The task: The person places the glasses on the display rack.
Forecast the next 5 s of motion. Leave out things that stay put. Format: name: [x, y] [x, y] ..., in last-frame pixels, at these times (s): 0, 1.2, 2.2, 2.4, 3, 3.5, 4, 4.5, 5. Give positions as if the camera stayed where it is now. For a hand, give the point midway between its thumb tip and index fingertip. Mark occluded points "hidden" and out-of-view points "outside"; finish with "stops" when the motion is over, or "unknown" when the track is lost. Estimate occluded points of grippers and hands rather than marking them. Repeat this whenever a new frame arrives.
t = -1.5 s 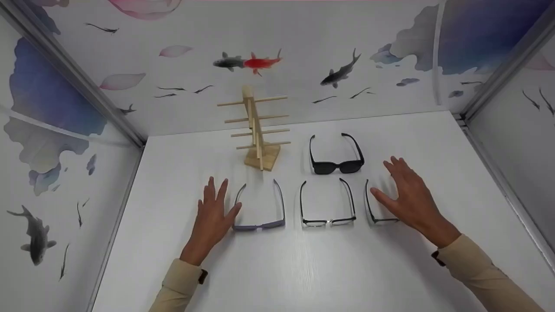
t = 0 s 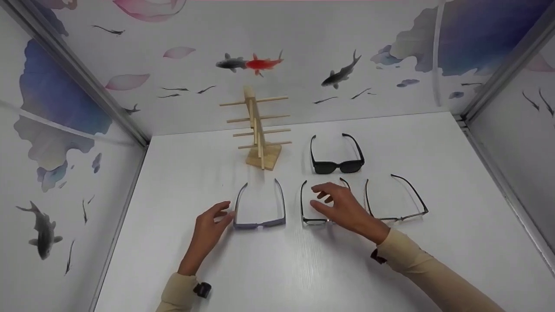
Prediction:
gray-blue framed sunglasses: [260, 224] [260, 224] [260, 226] [260, 223] [263, 210] [265, 198] [265, 186] [264, 179] [262, 170]
left hand: [238, 208] [236, 211] [240, 214] [239, 212] [241, 199] [243, 188] [243, 176] [244, 169] [242, 162]
right hand: [315, 197] [290, 206] [287, 209] [288, 205] [292, 194] [295, 184] [294, 173] [292, 166] [290, 159]

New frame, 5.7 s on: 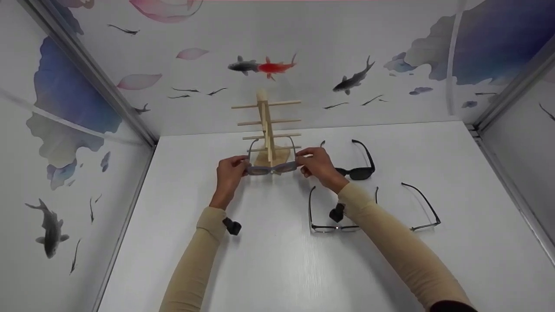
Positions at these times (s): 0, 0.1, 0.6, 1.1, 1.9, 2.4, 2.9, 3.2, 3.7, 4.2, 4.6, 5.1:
left hand: [253, 160] [253, 160] [253, 160] [248, 173] [269, 201] [289, 211] [303, 215] [310, 216] [317, 216] [316, 213] [317, 213] [309, 212]
right hand: [300, 158] [299, 158] [301, 159] [316, 165] [350, 189] [364, 198] [370, 206] [372, 215] [366, 220] [366, 220] [366, 220] [360, 217]

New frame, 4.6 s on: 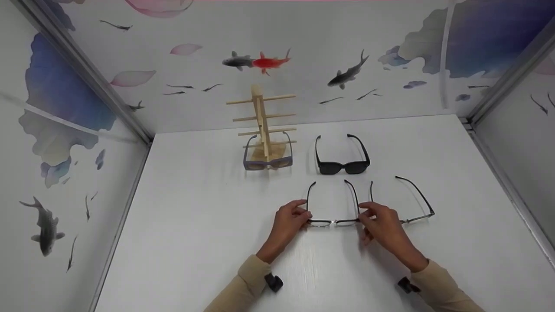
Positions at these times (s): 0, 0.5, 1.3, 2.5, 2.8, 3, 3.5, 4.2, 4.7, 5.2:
black-framed clear eyeglasses: [333, 222] [327, 221] [311, 218] [284, 203] [280, 197] [277, 191] [270, 178] [269, 163] [266, 155] [267, 152]
left hand: [313, 207] [306, 206] [288, 203] [260, 191] [257, 184] [253, 178] [247, 167] [246, 152] [245, 146] [246, 144]
right hand: [361, 213] [356, 210] [339, 210] [314, 194] [309, 187] [306, 180] [299, 169] [297, 155] [294, 146] [293, 144]

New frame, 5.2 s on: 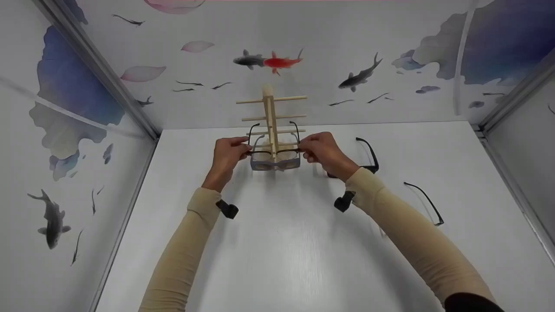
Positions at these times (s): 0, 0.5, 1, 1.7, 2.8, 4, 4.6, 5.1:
thin metal-framed eyeglasses: [435, 224] [435, 224] [435, 224] [435, 224] [435, 224] [435, 224] [429, 236] [426, 231]
left hand: [254, 144] [254, 144] [247, 151] [258, 171] [290, 193] [339, 201] [357, 205] [373, 212]
right hand: [302, 146] [302, 147] [316, 151] [350, 163] [403, 181] [442, 204] [438, 212] [437, 214]

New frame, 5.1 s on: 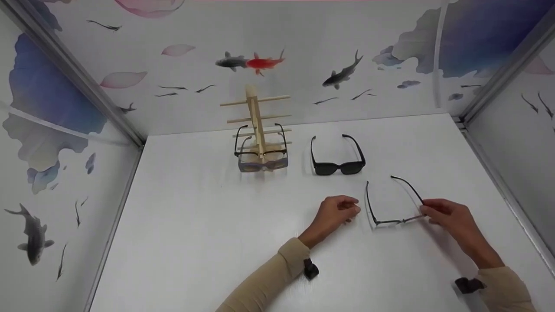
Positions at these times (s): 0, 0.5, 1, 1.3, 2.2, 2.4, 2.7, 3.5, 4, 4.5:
thin metal-framed eyeglasses: [402, 221] [402, 221] [404, 222] [403, 220] [384, 216] [379, 214] [370, 211] [353, 205] [339, 203] [329, 202]
left hand: [362, 206] [374, 216] [379, 217] [379, 215] [361, 205] [355, 204] [347, 201] [330, 195] [316, 192] [306, 191]
right hand: [424, 205] [427, 207] [428, 209] [429, 208] [415, 205] [408, 204] [400, 201] [383, 196] [369, 195] [360, 193]

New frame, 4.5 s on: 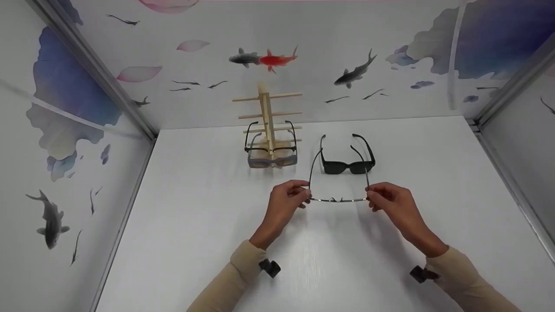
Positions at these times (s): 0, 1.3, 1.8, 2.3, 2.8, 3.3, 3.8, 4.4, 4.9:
thin metal-framed eyeglasses: [337, 200] [315, 194] [308, 191] [302, 186] [296, 182] [287, 177] [283, 170] [277, 158] [273, 149]
left hand: [314, 188] [290, 184] [282, 179] [277, 177] [270, 172] [261, 166] [256, 160] [252, 148] [247, 139]
right hand: [369, 193] [347, 184] [340, 181] [336, 175] [329, 171] [321, 166] [316, 158] [310, 146] [304, 136]

